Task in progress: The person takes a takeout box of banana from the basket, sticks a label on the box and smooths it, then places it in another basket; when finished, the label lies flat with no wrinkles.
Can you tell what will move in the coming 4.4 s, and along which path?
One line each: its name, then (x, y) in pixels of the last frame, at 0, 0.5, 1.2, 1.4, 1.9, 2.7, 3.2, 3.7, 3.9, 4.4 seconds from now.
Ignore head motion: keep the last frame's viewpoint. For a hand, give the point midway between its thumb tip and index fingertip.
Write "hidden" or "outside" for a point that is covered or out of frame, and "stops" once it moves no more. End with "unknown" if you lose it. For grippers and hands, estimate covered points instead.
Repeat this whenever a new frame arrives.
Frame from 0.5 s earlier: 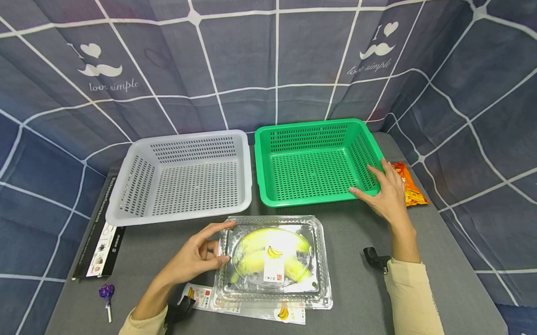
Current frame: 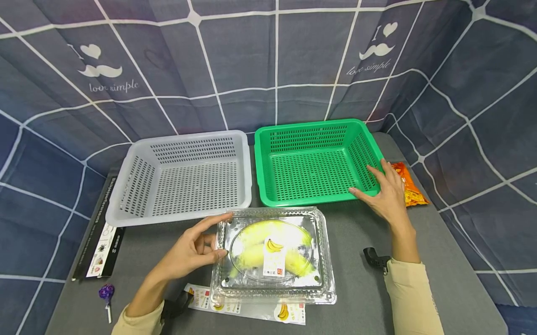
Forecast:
clear plastic box of bananas: (273, 253) (275, 229) (283, 195) (286, 178) (298, 151) (311, 160) (313, 160) (315, 165) stops
left hand: (223, 237) (224, 211) (235, 177) (239, 161) (258, 135) (284, 143) (287, 148) (285, 159) stops

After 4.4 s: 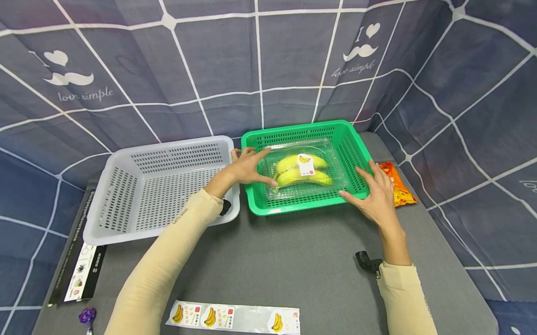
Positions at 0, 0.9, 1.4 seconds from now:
left hand: (272, 165) (252, 185) (232, 230)

